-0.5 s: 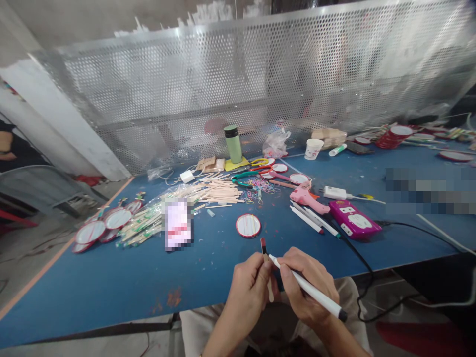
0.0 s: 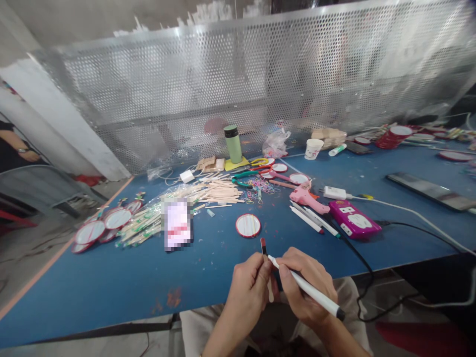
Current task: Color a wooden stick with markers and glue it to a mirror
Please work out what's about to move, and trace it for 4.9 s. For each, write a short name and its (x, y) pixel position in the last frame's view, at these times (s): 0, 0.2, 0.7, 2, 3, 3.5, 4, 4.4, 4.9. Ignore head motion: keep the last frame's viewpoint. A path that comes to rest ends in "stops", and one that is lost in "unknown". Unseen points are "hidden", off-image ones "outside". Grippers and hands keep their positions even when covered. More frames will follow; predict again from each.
white marker with black end: (306, 287) (306, 287) (305, 286) (307, 287) (314, 287) (314, 281) (308, 279) (306, 281) (303, 278)

